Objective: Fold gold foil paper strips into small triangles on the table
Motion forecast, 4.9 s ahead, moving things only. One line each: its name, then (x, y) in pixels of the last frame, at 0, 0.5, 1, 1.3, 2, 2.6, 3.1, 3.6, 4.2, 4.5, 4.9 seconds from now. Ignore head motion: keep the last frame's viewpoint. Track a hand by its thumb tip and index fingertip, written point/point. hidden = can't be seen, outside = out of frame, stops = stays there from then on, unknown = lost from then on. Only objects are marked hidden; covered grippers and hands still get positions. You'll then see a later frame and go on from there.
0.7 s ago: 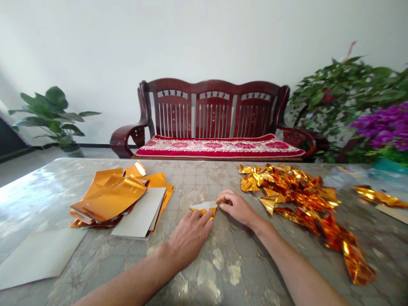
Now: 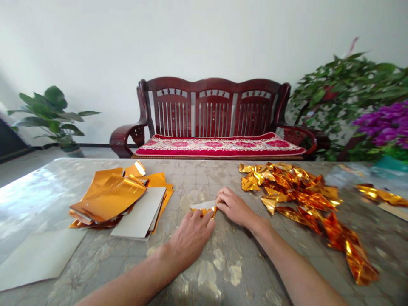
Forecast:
small folded gold foil paper: (206, 208) (206, 207) (206, 207) (206, 207) (203, 208) (203, 213) (201, 213) stops
left hand: (206, 229)/(210, 229) (207, 226)/(214, 221) (207, 227)/(215, 218) (207, 227)/(215, 219) (206, 232)/(217, 221) (194, 215)/(199, 213) (192, 215)/(196, 218) (190, 215)/(192, 219) (183, 213)/(190, 217) (186, 214)/(188, 217) (191, 211)/(188, 218)
right hand: (219, 203)/(218, 207) (219, 204)/(220, 205) (223, 202)/(220, 204) (226, 205)/(215, 207) (214, 211)/(205, 214) (211, 215)/(207, 214) (205, 215)/(207, 222) (203, 212)/(207, 220) stops

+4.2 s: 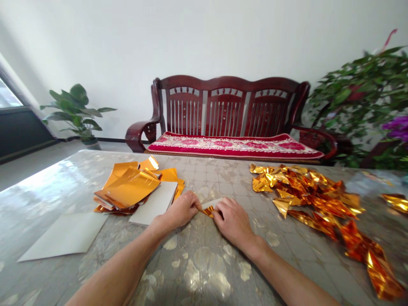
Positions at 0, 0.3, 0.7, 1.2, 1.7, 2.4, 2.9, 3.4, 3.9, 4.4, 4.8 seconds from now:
small folded gold foil paper: (209, 209) (209, 208) (209, 209) (209, 209) (212, 209) (216, 209) (217, 212) (218, 214) (215, 214) stops
left hand: (194, 208)/(200, 212) (197, 209)/(199, 212) (202, 207)/(199, 213) (201, 208)/(199, 213) (206, 212)/(210, 214) (211, 224)/(216, 219) (219, 222)/(215, 223) (215, 215)/(213, 221) (211, 214)/(207, 200) (206, 208)/(206, 209) (207, 208)/(207, 211)
right hand: (216, 209)/(218, 216) (215, 210)/(218, 215) (215, 210)/(217, 215) (215, 211)/(217, 213) (217, 209)/(214, 211) (221, 209)/(215, 210) (220, 215)/(220, 213) (221, 211)/(218, 202) (222, 212)/(218, 202) (222, 210)/(221, 210) (224, 208)/(221, 212)

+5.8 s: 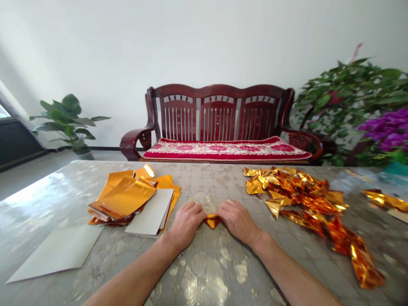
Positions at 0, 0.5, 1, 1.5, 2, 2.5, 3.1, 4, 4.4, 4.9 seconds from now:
small folded gold foil paper: (212, 221) (212, 221) (212, 221) (214, 228) (214, 216) (214, 216) (214, 210) (217, 213) (214, 226) (216, 226)
left hand: (205, 218)/(206, 220) (203, 218)/(203, 223) (204, 217)/(201, 214) (204, 222)/(202, 222) (208, 217)/(210, 214) (210, 217)/(215, 214) (207, 213)/(213, 211) (221, 229)/(226, 226) (207, 209)/(209, 201) (209, 205)/(209, 215)
right hand: (218, 215)/(218, 218) (221, 217)/(220, 221) (219, 217)/(220, 215) (221, 220)/(220, 217) (222, 212)/(224, 217) (222, 213)/(222, 219) (223, 208)/(218, 201) (219, 207)/(219, 214) (216, 216)/(218, 223) (216, 211)/(216, 218)

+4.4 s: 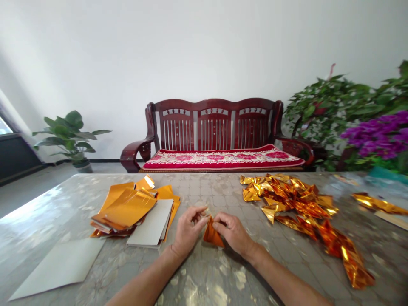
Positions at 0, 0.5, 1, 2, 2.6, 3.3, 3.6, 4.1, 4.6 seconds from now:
small folded gold foil paper: (212, 233) (215, 233) (216, 234) (212, 222) (211, 213) (207, 217) (208, 217) (209, 220) (207, 215)
left hand: (206, 216)/(208, 209) (207, 213)/(208, 223) (214, 220)/(210, 224) (208, 216)/(204, 218) (208, 225)/(210, 229) (199, 210)/(204, 209) (201, 211)/(205, 215) (204, 214)/(206, 217) (200, 211)/(198, 206)
right hand: (214, 224)/(217, 230) (214, 219)/(214, 226) (215, 220)/(215, 227) (215, 219)/(215, 225) (215, 215)/(215, 229) (217, 221)/(211, 225) (217, 221)/(210, 221) stops

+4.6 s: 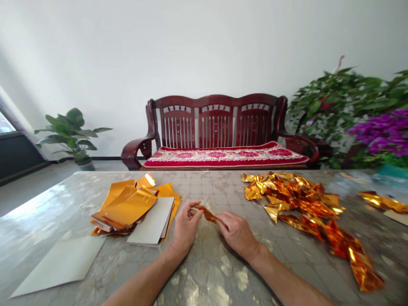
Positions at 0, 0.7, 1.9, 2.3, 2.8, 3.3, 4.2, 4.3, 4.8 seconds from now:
small folded gold foil paper: (208, 213) (215, 207) (208, 215) (209, 216) (208, 213) (209, 212) (213, 212) stops
left hand: (200, 210)/(199, 204) (217, 229)/(223, 217) (202, 206)/(203, 212) (202, 206)/(203, 212) (200, 205)/(201, 208) (201, 207)/(201, 208) (201, 203)/(203, 210) (203, 205)/(204, 209) (204, 208)/(202, 210)
right hand: (218, 219)/(214, 220) (214, 215)/(213, 205) (220, 214)/(215, 212) (219, 214)/(216, 211) (222, 213)/(217, 209) (219, 211)/(215, 208) (223, 210)/(220, 210) stops

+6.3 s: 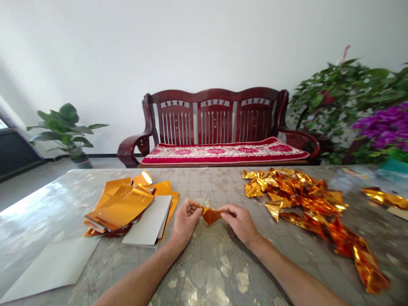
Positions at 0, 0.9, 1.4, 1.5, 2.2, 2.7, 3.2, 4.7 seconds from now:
left hand: (204, 208)/(199, 207) (205, 215)/(210, 216) (203, 217)/(206, 220) (203, 216)/(206, 219) (202, 215)/(206, 219) (206, 218)/(210, 222) (208, 220)/(212, 223) (209, 221)/(214, 222)
right hand: (222, 215)/(216, 213) (224, 214)/(219, 217) (225, 215)/(218, 216) (224, 216)/(217, 218) (222, 223)/(215, 224) stops

